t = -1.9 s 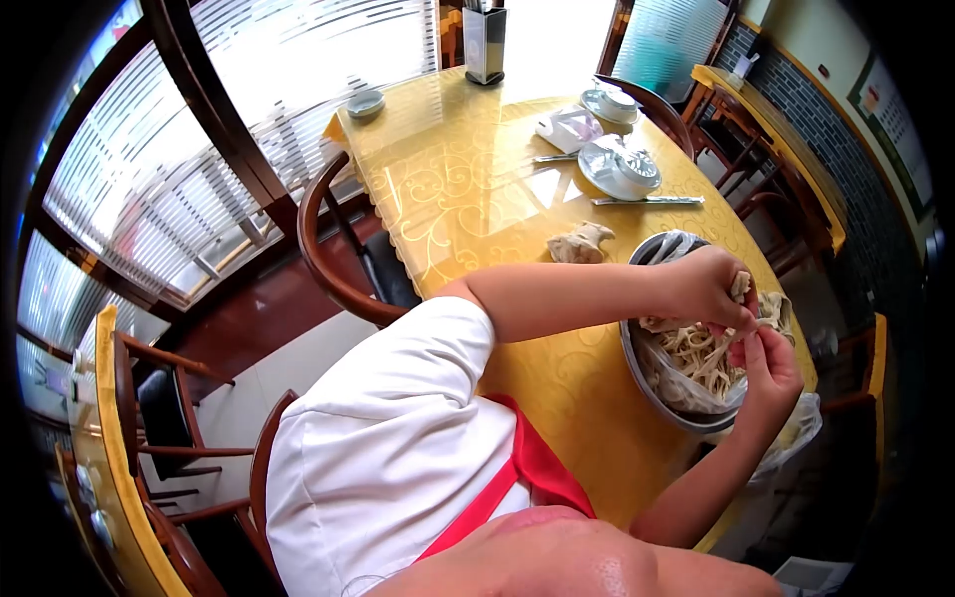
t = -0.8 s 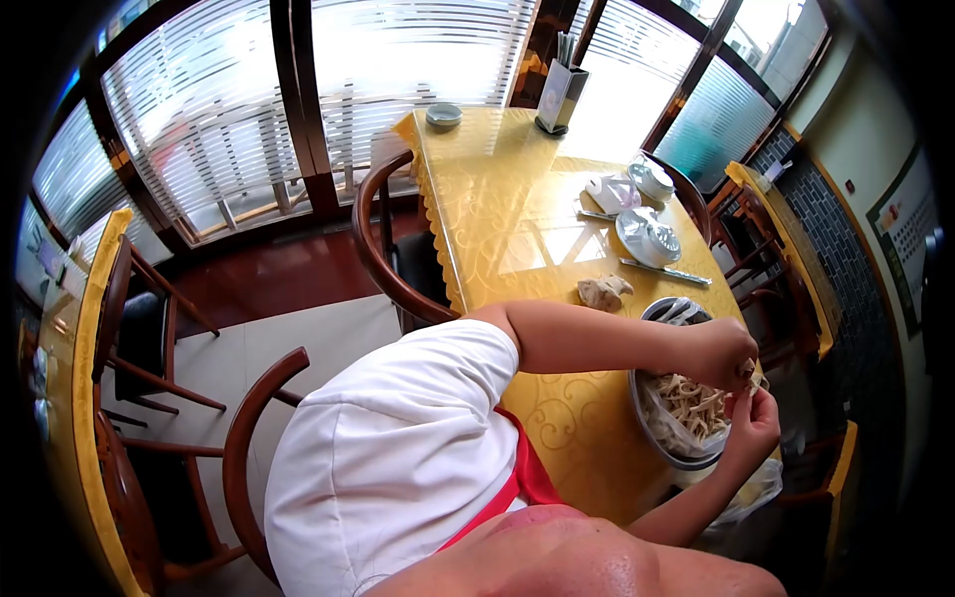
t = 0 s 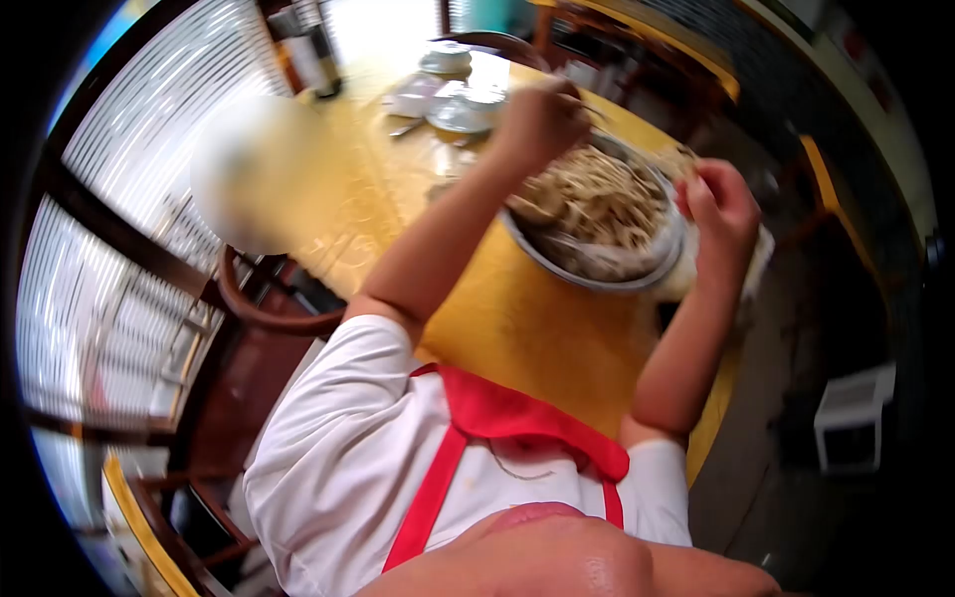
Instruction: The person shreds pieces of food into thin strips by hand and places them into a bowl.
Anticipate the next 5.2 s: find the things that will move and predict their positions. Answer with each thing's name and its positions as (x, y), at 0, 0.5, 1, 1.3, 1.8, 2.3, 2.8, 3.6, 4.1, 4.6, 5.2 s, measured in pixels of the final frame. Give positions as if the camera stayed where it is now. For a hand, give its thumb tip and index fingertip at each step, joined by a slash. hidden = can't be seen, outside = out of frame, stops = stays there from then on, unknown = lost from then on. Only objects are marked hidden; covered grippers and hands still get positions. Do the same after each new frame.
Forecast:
beige tofu skin piece: (685, 161) (710, 183) (600, 145) (614, 154) (633, 154) (632, 155) (631, 158) (646, 169) (666, 156) (683, 176) (650, 175)
left hand: (586, 121)/(581, 110) (577, 125)/(570, 119) (599, 164)/(626, 129) (609, 191)/(643, 137) (624, 182)/(633, 132) (615, 166)/(619, 147) (621, 169)/(625, 152) (632, 171)/(631, 161) (585, 123)/(577, 104) (615, 145)/(612, 137) (618, 171)/(618, 161)
right hand: (693, 177)/(691, 174) (712, 178)/(709, 174) (624, 173)/(626, 158) (615, 173)/(620, 163) (627, 164)/(631, 156) (629, 167)/(627, 159) (632, 164)/(627, 167) (675, 154)/(657, 159) (711, 172)/(698, 168) (695, 160)/(675, 157) (629, 179)/(628, 169)

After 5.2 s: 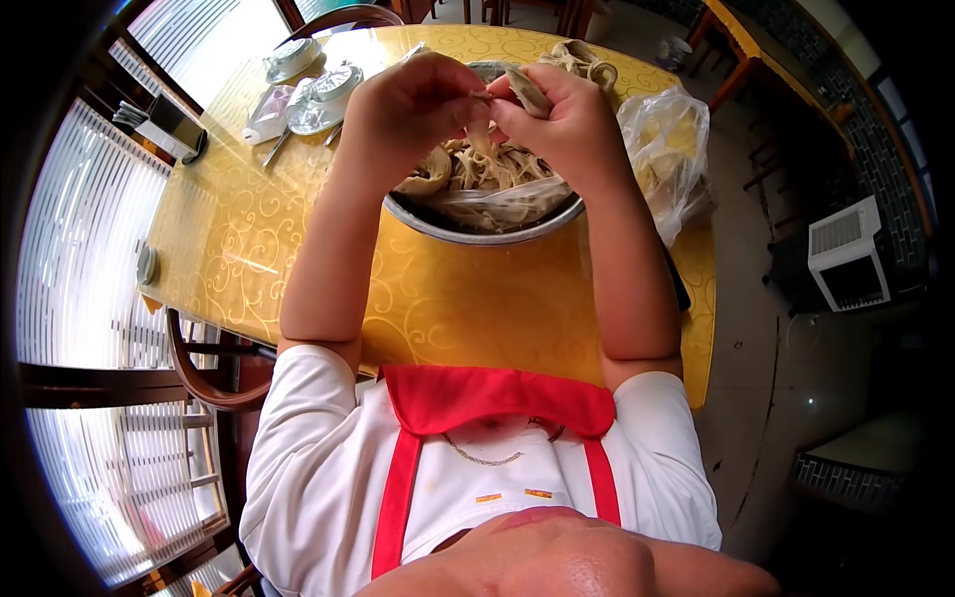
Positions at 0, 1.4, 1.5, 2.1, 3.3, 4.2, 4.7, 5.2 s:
beige tofu skin piece: (521, 91) (520, 90) (520, 92) (547, 77) (508, 77) (497, 89) (503, 91) (543, 72)
left hand: (477, 105)/(474, 93) (473, 104)/(475, 74) (471, 104)/(471, 74) (430, 84)/(423, 47) (501, 105)/(503, 97) (480, 105)/(474, 90) (470, 94)/(475, 90) (466, 95)/(469, 89)
right hand: (496, 107)/(493, 95) (490, 109)/(492, 93) (490, 110)/(492, 97) (528, 86)/(540, 81) (516, 71)/(488, 62) (498, 109)/(502, 90) (521, 85)/(508, 84) (587, 53)/(578, 55)

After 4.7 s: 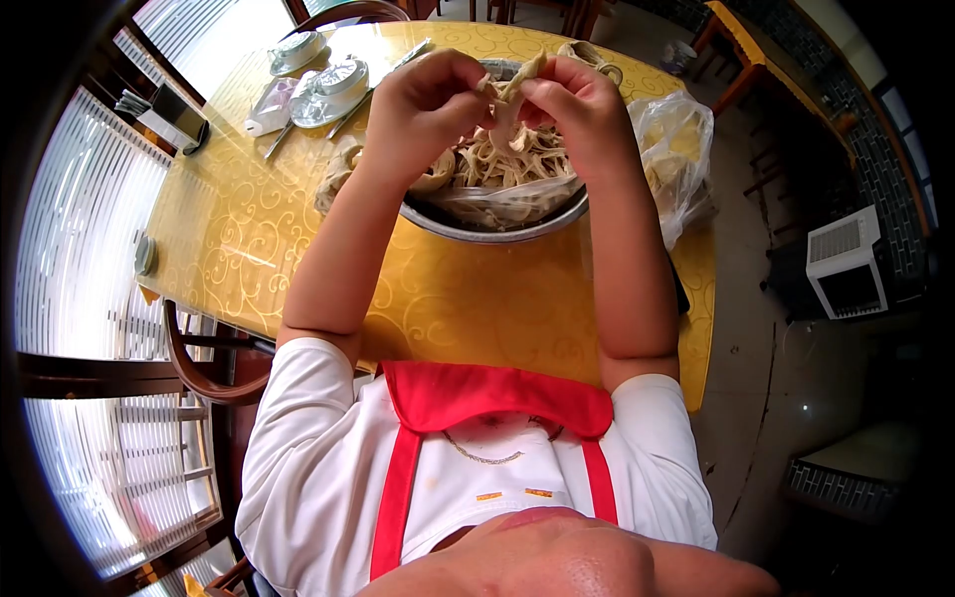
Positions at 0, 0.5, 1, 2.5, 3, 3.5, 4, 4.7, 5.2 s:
beige tofu skin piece: (512, 90) (552, 73) (614, 63) (541, 66) (536, 93) (487, 72) (491, 79) (499, 81) (470, 64)
left hand: (478, 91)/(484, 87) (475, 92)/(478, 86) (321, 54)/(342, 39) (430, 46)/(432, 42) (502, 99)/(492, 85) (495, 94)/(492, 84) (492, 106)/(489, 99) (484, 97)/(481, 92) (408, 48)/(422, 38)
right hand: (530, 84)/(517, 82) (596, 55)/(587, 56) (659, 67)/(646, 63) (526, 77)/(512, 79) (553, 55)/(516, 50) (511, 79)/(514, 61) (511, 100)/(507, 85) (516, 91)/(518, 82) (596, 58)/(582, 57)

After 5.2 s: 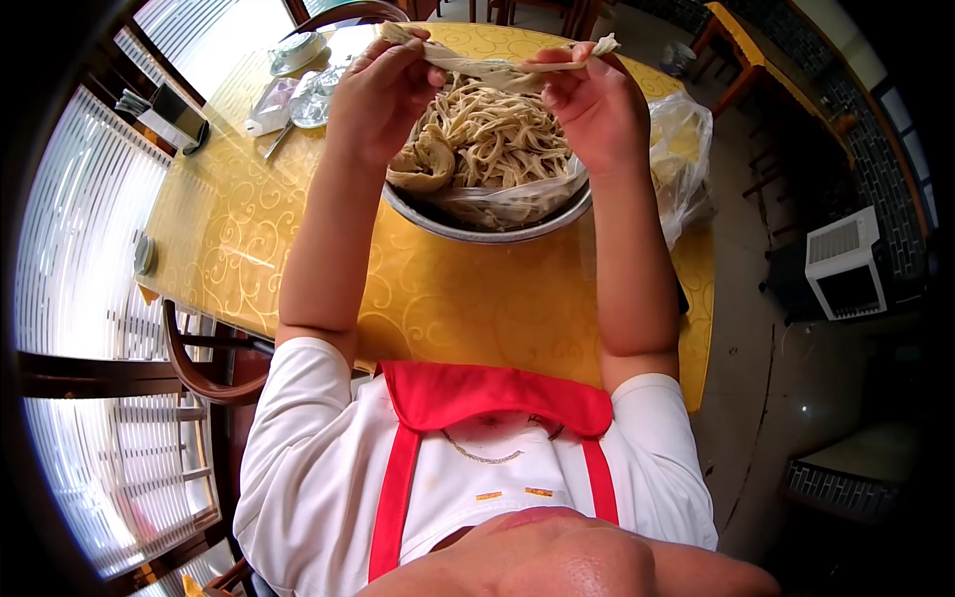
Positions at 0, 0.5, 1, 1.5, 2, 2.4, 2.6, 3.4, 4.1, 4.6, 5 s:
beige tofu skin piece: (470, 64) (376, 60) (467, 67) (454, 61) (485, 69) (506, 65) (502, 66) (494, 88) (495, 99) (496, 102) (496, 111)
left hand: (409, 48)/(422, 38) (361, 36)/(378, 24) (483, 79)/(475, 74) (483, 73)/(472, 65) (479, 90)/(479, 70) (486, 87)/(488, 69) (491, 95)/(486, 73) (489, 97)/(484, 75) (487, 101)/(481, 86) (484, 107)/(478, 92) (492, 100)/(491, 97)
right hand: (596, 59)/(581, 57) (575, 49)/(557, 54) (494, 103)/(486, 96) (522, 84)/(505, 90) (518, 87)/(508, 62) (507, 78)/(507, 71) (503, 82)/(507, 80) (509, 85)/(506, 83) (509, 98)/(511, 85) (509, 109)/(512, 94) (514, 108)/(505, 98)

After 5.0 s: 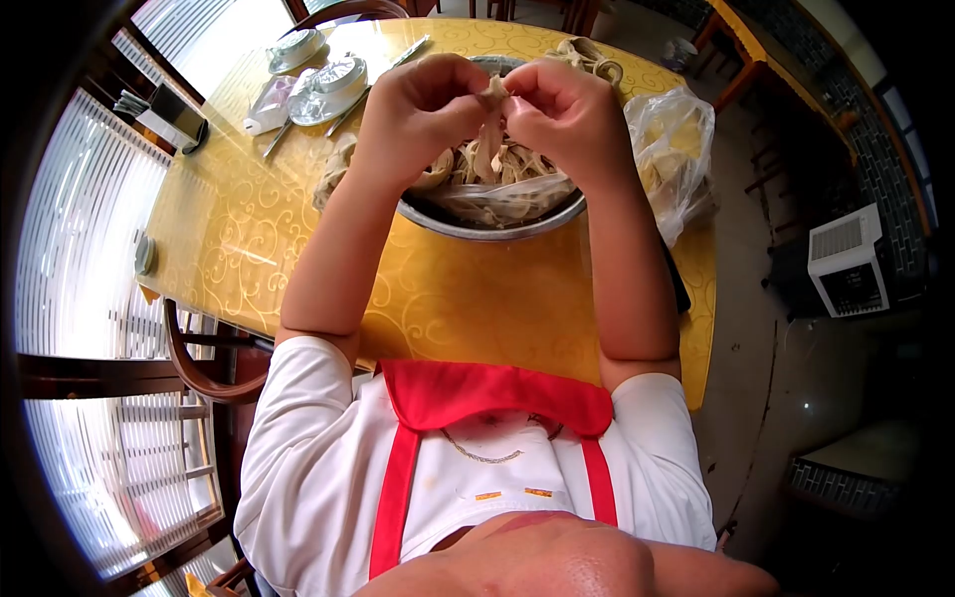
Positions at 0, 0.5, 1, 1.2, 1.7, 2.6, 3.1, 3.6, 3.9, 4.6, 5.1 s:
beige tofu skin piece: (492, 107) (496, 96) (523, 84) (536, 75) (388, 77) (471, 84) (487, 117) (496, 113) (500, 129) (527, 85) (505, 74)
left hand: (488, 96)/(487, 93) (477, 91)/(480, 88) (472, 71)/(475, 71) (465, 73)/(469, 79) (387, 48)/(395, 51) (444, 54)/(450, 19) (472, 112)/(491, 95) (481, 106)/(481, 96) (443, 63)/(444, 53) (519, 108)/(501, 94) (506, 94)/(499, 75)
right hand: (510, 104)/(502, 94) (504, 86)/(499, 89) (567, 43)/(555, 55) (631, 42)/(612, 49) (696, 60)/(684, 57) (481, 112)/(476, 109) (497, 128)/(493, 121) (496, 127)/(495, 123) (499, 128)/(492, 116) (542, 66)/(538, 31) (516, 69)/(538, 20)

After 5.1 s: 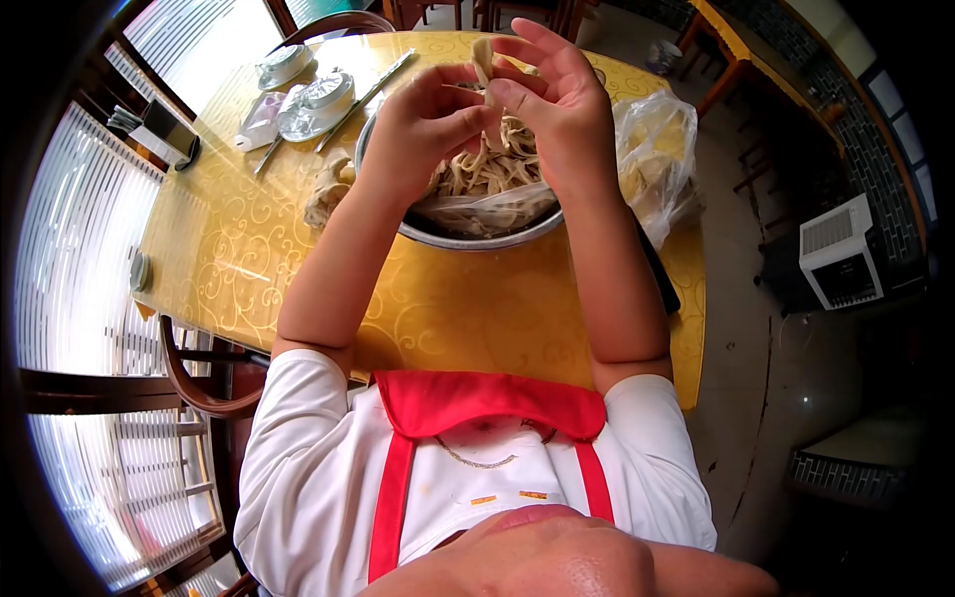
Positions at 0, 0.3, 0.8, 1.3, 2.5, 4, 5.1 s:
beige tofu skin piece: (486, 87) (473, 86) (467, 86) (471, 86) (284, 90) (477, 98) (468, 107)
left hand: (488, 107)/(481, 87) (462, 92)/(465, 89) (449, 99)/(449, 95) (467, 104)/(467, 101) (237, 87)/(243, 63) (470, 114)/(480, 104) (467, 119)/(472, 99)
right hand: (496, 82)/(517, 32) (496, 95)/(489, 83) (491, 120)/(493, 108) (504, 121)/(508, 109) (576, 80)/(590, 80) (507, 82)/(514, 73) (497, 107)/(492, 101)

